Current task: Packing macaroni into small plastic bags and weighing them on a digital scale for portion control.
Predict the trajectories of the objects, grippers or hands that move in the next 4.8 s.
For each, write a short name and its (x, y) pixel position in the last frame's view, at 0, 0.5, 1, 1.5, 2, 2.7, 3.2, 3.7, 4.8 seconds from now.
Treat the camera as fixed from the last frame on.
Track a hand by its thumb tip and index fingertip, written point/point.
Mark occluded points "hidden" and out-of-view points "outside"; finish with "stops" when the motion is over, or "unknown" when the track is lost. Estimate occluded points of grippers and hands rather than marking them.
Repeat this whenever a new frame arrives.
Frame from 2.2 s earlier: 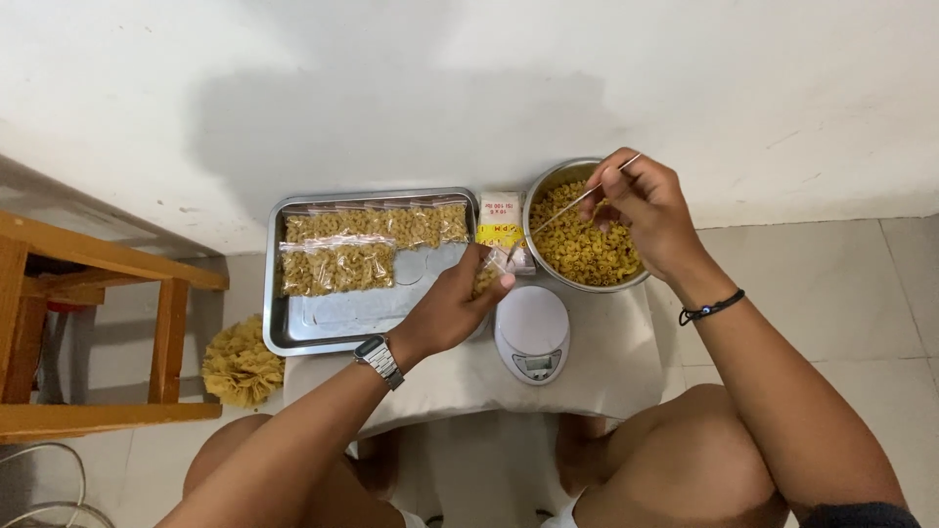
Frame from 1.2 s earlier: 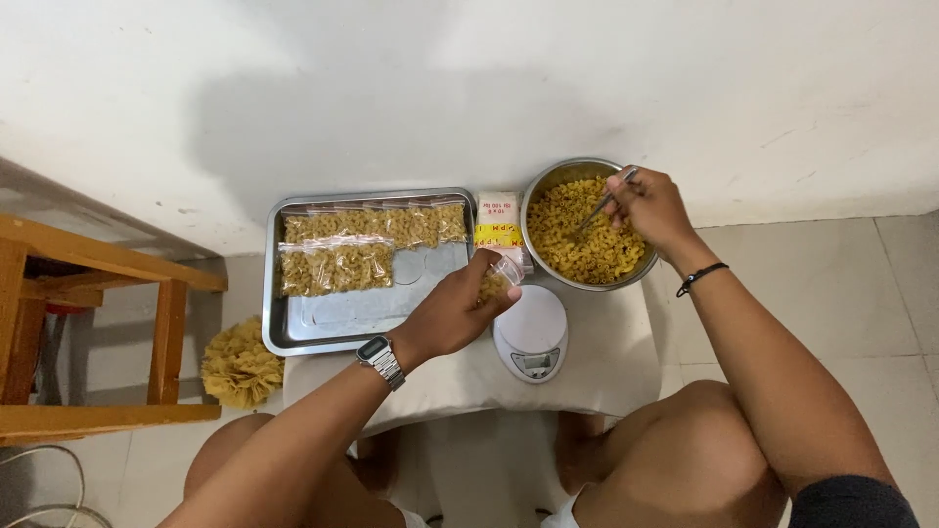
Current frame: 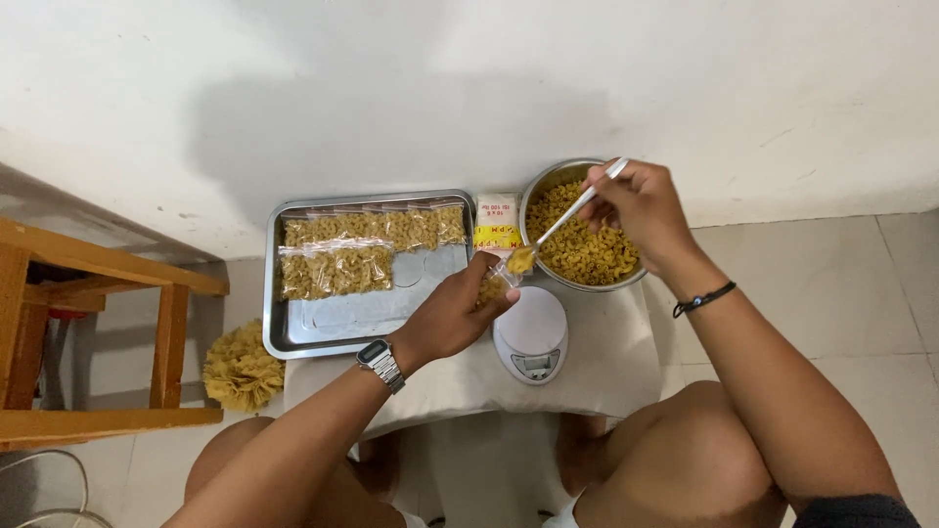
long metal spoon: (571, 213) (578, 197) (573, 206) (597, 179) (586, 208) (600, 207) (584, 202) (552, 215) (546, 220)
left hand: (513, 295)/(499, 274) (512, 286)/(499, 266) (511, 282)/(501, 260) (511, 283)/(498, 255) (516, 287)/(499, 269) (510, 286)/(497, 265) (512, 291)/(495, 266) (506, 279)/(492, 263) (507, 281)/(489, 257)
right hand: (596, 167)/(584, 184) (618, 153)/(602, 174) (608, 181)/(593, 193) (630, 145)/(614, 162) (594, 188)/(588, 199) (630, 173)/(618, 189) (614, 161)/(599, 176) (570, 190)/(561, 203) (573, 195)/(559, 208)

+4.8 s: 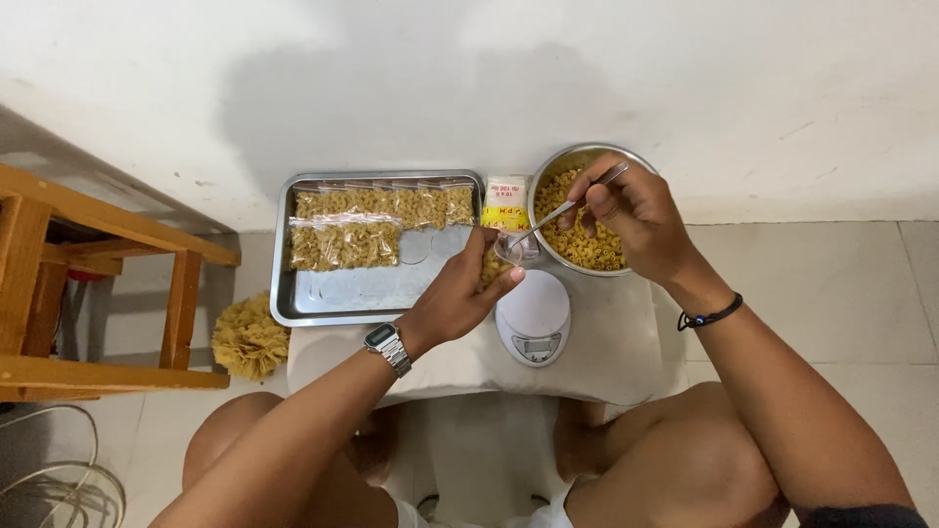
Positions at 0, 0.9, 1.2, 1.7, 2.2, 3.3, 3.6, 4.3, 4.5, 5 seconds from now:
long metal spoon: (563, 208) (596, 202) (612, 200) (615, 185) (596, 184) (585, 249) hidden hidden hidden hidden
small clear zip bag of macaroni: (500, 261) (510, 270) (511, 271) (515, 270) (518, 263) (522, 262) (517, 264) (524, 272) (524, 268) (518, 275)
left hand: (519, 269)/(502, 244) (528, 278)/(512, 252) (531, 278)/(515, 253) (532, 279)/(515, 254) (537, 272)/(516, 252) (541, 280)/(520, 242) (544, 283)/(519, 245) (513, 243)/(512, 241) stops
right hand: (593, 184)/(577, 197) (609, 168)/(603, 185) (635, 165)/(625, 183) (647, 140)/(631, 158) (632, 139)/(615, 161) (573, 226)/(567, 211) (536, 252)/(525, 239) (533, 238)/(520, 247) stops

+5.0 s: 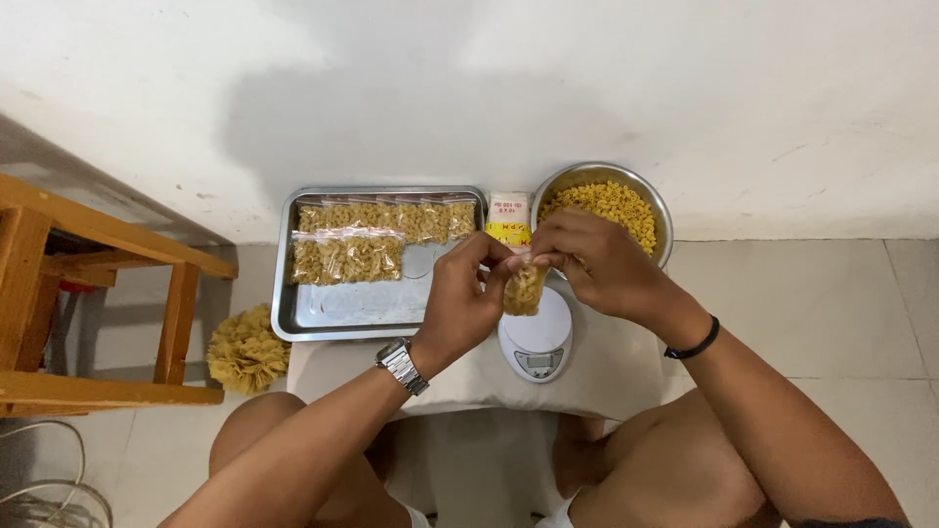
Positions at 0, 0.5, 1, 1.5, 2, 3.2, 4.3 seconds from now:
small clear zip bag of macaroni: (524, 286) (523, 280) (536, 285) (540, 307) (540, 313) hidden (543, 318)
left hand: (515, 258)/(513, 266) (515, 261)/(512, 267) (520, 265)/(511, 258) (508, 303)/(511, 295) (502, 306)/(510, 294) (488, 304)/(499, 303) (496, 271)/(507, 255)
right hand: (540, 250)/(527, 260) (539, 257)/(534, 259) (547, 251)/(545, 264) (547, 292)/(542, 302) (541, 282)/(534, 288) (512, 303)/(509, 297) (525, 277)/(531, 286)

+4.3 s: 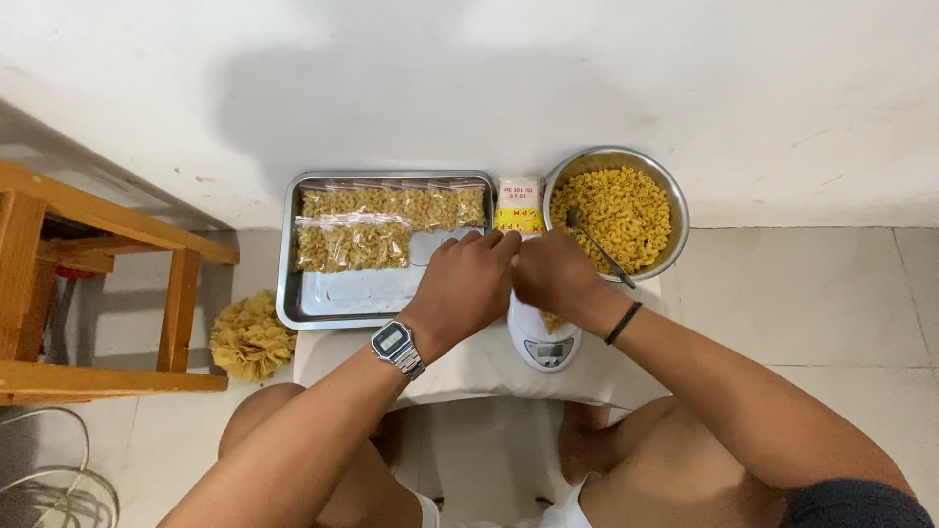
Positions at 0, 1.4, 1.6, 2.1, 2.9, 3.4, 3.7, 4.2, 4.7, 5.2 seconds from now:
long metal spoon: (602, 249) (602, 249) (602, 249) (602, 249) (602, 249) (602, 249) (602, 249) (594, 252) (607, 208) (617, 200)
small clear zip bag of macaroni: (549, 309) (549, 316) (537, 303) (536, 260) (523, 251) stops
left hand: (504, 261)/(515, 245) (499, 283)/(510, 280) (501, 286)/(510, 279) (553, 277)/(525, 231) (548, 266)/(524, 252) (545, 266)/(526, 243) (548, 261)/(526, 237) (540, 259)/(522, 244) (540, 270)/(517, 246) (541, 265)/(513, 244)
right hand: (530, 267)/(536, 277) (544, 282)/(528, 283) (554, 287)/(542, 289) (543, 237)/(547, 245) (547, 191)/(558, 233) (531, 246)/(534, 249) (574, 193)/(565, 201) (609, 256)/(611, 267) (613, 202)/(606, 201) (661, 155)/(625, 194)

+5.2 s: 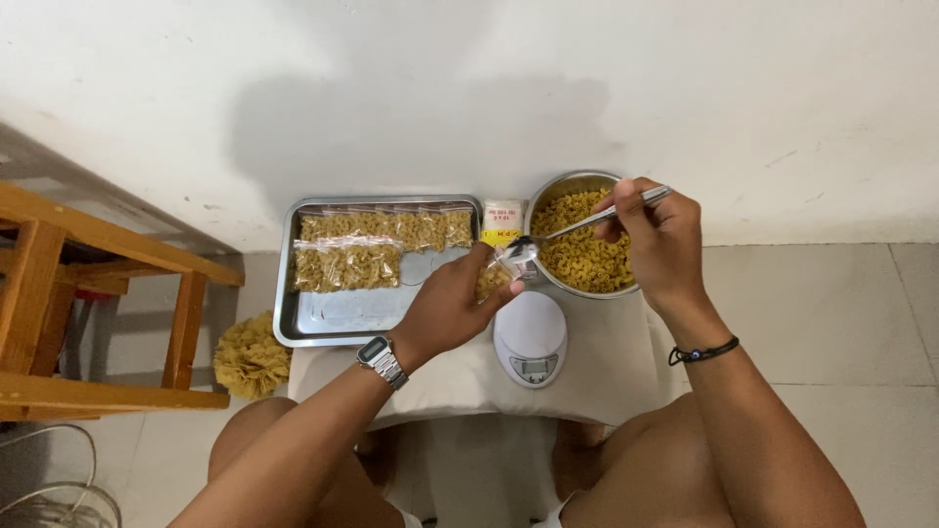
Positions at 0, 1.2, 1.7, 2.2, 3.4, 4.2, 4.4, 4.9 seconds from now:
long metal spoon: (588, 221) (587, 227) (654, 174) (575, 232) (603, 218) (597, 226) (587, 234) (594, 230)
right hand: (628, 177)/(599, 215) (622, 183)/(604, 211) (680, 150)/(665, 173) (603, 197)/(581, 227) (642, 176)/(619, 202) (628, 190)/(609, 220) (613, 200)/(594, 232) (625, 190)/(607, 217)

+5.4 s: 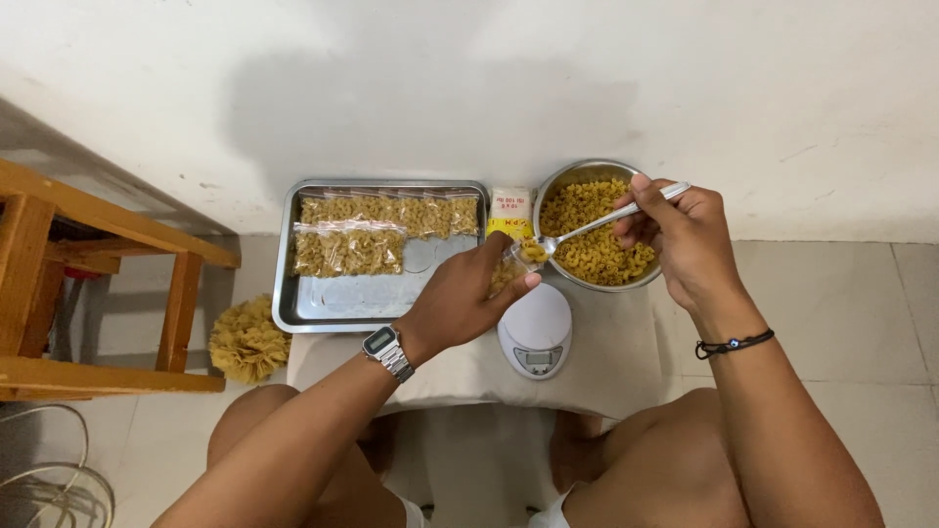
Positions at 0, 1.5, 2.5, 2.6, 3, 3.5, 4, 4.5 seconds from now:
long metal spoon: (605, 220) (599, 254) (591, 252) stops
small clear zip bag of macaroni: (511, 268) (505, 275) (517, 296) (517, 297) (512, 290) (519, 288) (516, 264) (521, 280)
left hand: (537, 275)/(510, 250) (489, 233)/(505, 246) (516, 261)/(516, 272) (526, 271)/(520, 273) (512, 258)/(515, 260) (518, 255)/(520, 255) (516, 287)/(501, 254) (519, 302)/(513, 265)
right hand: (640, 179)/(622, 205) (631, 264)/(612, 256) (539, 269)/(537, 275) (539, 269)/(539, 275) (534, 268)/(529, 270) (536, 253)/(526, 267) (551, 253)/(539, 241) (532, 304)/(532, 274)

